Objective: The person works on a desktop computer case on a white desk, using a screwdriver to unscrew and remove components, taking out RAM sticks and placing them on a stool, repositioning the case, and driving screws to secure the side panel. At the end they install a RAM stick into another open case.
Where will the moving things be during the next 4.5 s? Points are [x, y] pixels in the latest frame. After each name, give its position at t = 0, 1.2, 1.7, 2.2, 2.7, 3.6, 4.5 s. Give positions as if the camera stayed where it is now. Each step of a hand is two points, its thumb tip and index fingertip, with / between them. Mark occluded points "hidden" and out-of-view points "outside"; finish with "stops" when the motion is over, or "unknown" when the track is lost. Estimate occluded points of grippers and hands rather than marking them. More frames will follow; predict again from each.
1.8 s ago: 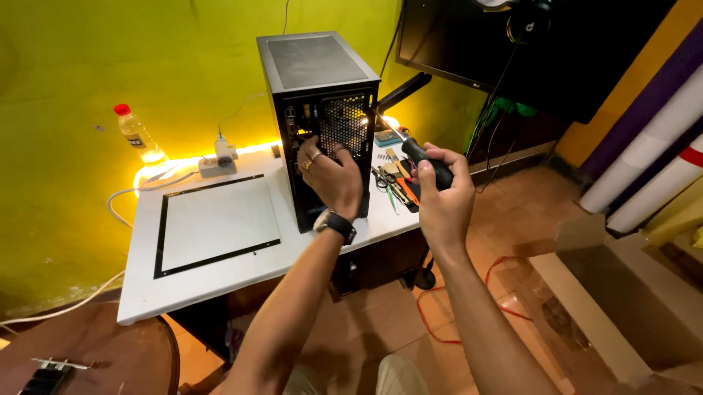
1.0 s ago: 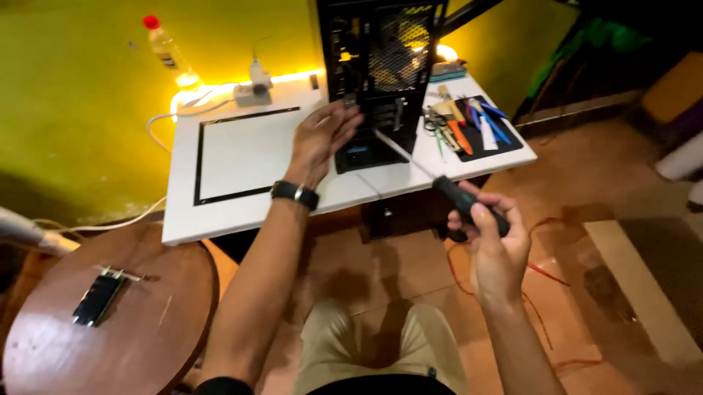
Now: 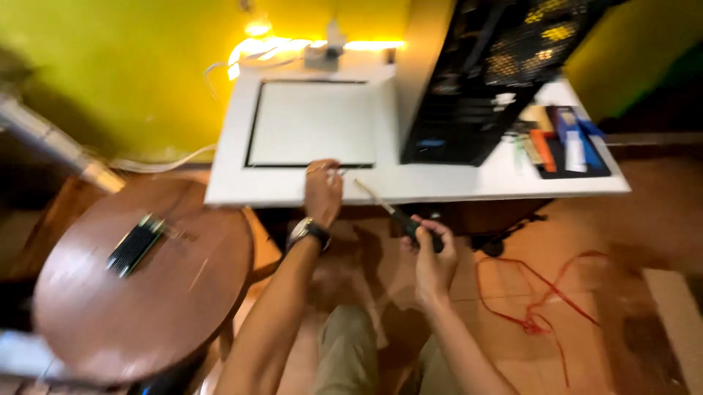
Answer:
screwdriver with dark green handle: [397, 214] [517, 168] [512, 169] [509, 164] [509, 153] [522, 158] [511, 148]
left hand: [335, 175]/[338, 164] [477, 89]/[465, 71] [471, 92]/[462, 70] [472, 92]/[465, 72] [471, 89]/[465, 69] [470, 90]/[465, 71] [475, 88]/[469, 69]
right hand: [420, 229]/[424, 225] [525, 192]/[530, 177] [519, 195]/[526, 179] [524, 191]/[520, 178] [497, 172]/[515, 144] [558, 173]/[526, 185] [505, 185]/[522, 153]

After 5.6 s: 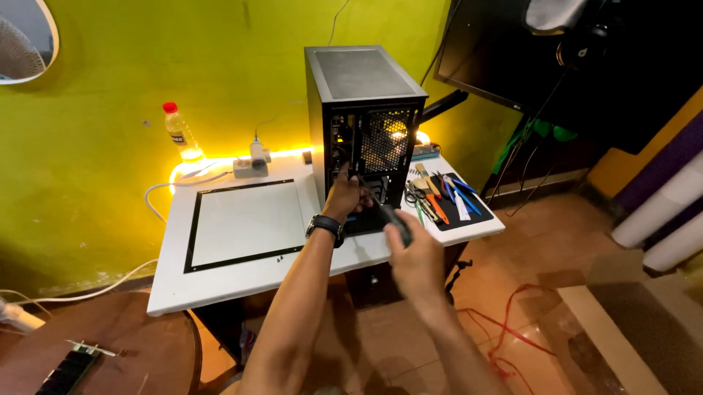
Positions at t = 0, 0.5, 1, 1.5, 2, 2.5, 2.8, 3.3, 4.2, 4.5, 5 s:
screwdriver with dark green handle: [387, 211] [383, 208] [384, 215] [409, 224] [426, 226] [411, 238] [375, 250] [309, 289] [444, 216] [449, 211] [446, 209]
small black screw: hidden hidden hidden hidden [365, 199] [278, 258] [277, 262] stops
left hand: [355, 177]/[349, 166] [354, 176]/[349, 165] [355, 171]/[353, 164] [353, 170]/[345, 163] [353, 197]/[353, 185] [274, 261]/[278, 257] [274, 267]/[274, 256] [274, 278]/[266, 262] [391, 171]/[360, 153] [392, 158]/[359, 145] [402, 140]/[376, 133]
right hand: [388, 227]/[396, 215] [383, 233]/[391, 219] [385, 240]/[389, 222] [423, 247]/[424, 227] [444, 251]/[444, 236] [427, 262]/[429, 248] [393, 272]/[395, 257] [326, 304]/[328, 291] [453, 235]/[460, 225] [458, 227]/[463, 217] [455, 226]/[453, 215]

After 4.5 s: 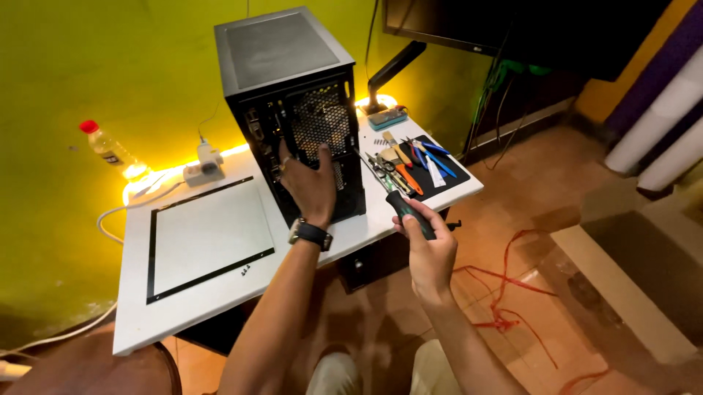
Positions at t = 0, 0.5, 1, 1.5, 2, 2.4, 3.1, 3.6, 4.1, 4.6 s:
screwdriver with dark green handle: [393, 197] [388, 197] [386, 193] [388, 192] [395, 189] [381, 182] [387, 184] [387, 189] [381, 195] [383, 196]
left hand: [324, 145]/[284, 136] [323, 125]/[299, 119] [319, 127]/[293, 119] [315, 129]/[294, 116] [311, 129]/[290, 116] [313, 130]/[286, 120] [313, 130]/[287, 118] [311, 129]/[296, 120] [311, 132]/[302, 126] [311, 132]/[291, 117]
right hand: [405, 216]/[411, 202] [399, 217]/[399, 201] [404, 203]/[392, 213] [409, 202]/[394, 203] [434, 191]/[416, 201] [386, 201]/[388, 186] [418, 176]/[390, 182] [397, 198]/[404, 186] [384, 222]/[396, 200] [391, 223]/[391, 192]

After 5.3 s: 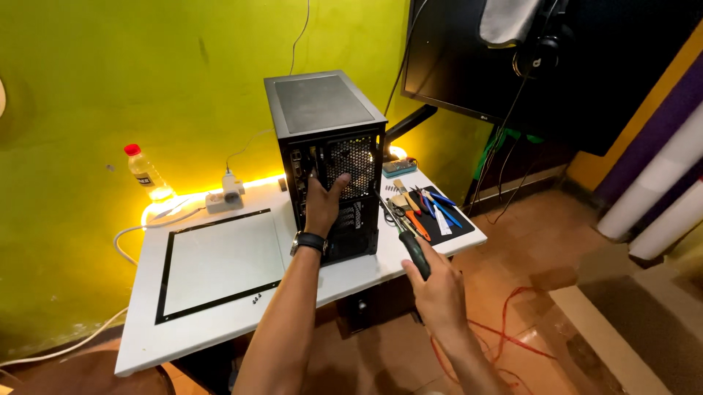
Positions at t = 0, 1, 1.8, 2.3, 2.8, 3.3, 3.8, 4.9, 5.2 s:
left hand: [347, 174]/[331, 162] [348, 168]/[318, 163] stops
right hand: [406, 261]/[418, 238] [405, 254]/[415, 236] [418, 236]/[404, 251] [408, 246]/[403, 262] [413, 251]/[409, 237] [402, 254]/[411, 235] [408, 234]/[404, 237] [402, 248]/[406, 240] [402, 249]/[404, 240]

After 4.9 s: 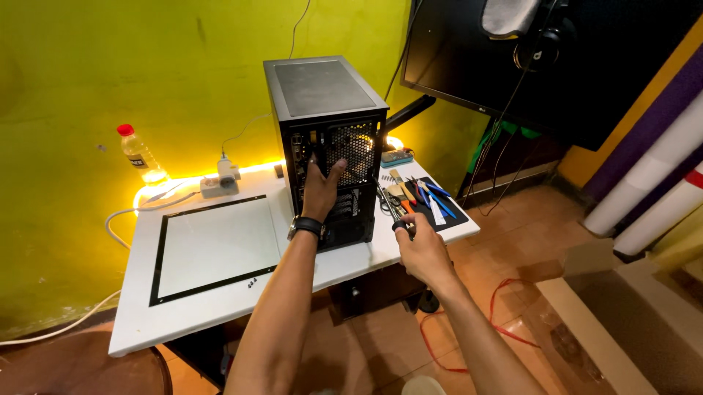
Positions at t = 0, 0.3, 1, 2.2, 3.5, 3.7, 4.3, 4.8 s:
screwdriver with dark green handle: [398, 223] [397, 223] [393, 218] [404, 197] [381, 178] [386, 180] stops
right hand: [399, 231]/[403, 224] [398, 232]/[401, 223] [395, 219]/[395, 215] [386, 198]/[390, 192] [373, 177]/[373, 181] stops

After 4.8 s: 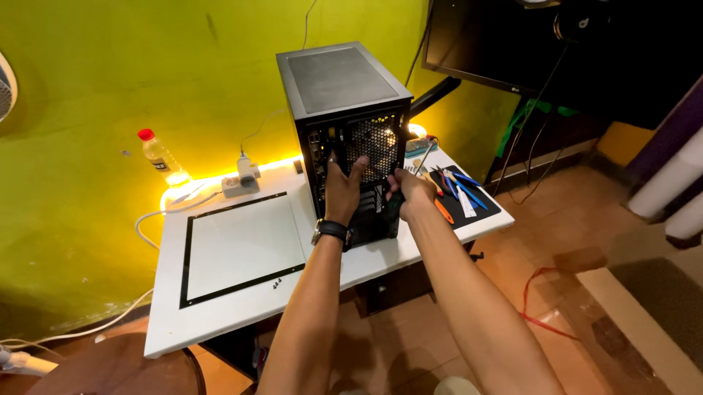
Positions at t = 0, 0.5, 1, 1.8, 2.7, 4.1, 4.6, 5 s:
screwdriver with dark green handle: [413, 178] [409, 172] [415, 178] [418, 174] [413, 180] [415, 191] [415, 202] [414, 207]
small black screw: hidden hidden hidden hidden hidden hidden [304, 258] [267, 296]
left hand: [363, 150]/[335, 139] [368, 149]/[337, 140] [367, 149]/[335, 141] [369, 150]/[340, 140] [406, 182]/[407, 169] [399, 181]/[400, 172] [301, 260]/[304, 257] [265, 297]/[267, 297]
right hand: [396, 172]/[394, 179] [403, 174]/[403, 182] [396, 173]/[395, 180] [404, 154]/[395, 159] [404, 149]/[397, 166] [402, 164]/[396, 163] [395, 171]/[395, 177] [393, 174]/[402, 188]

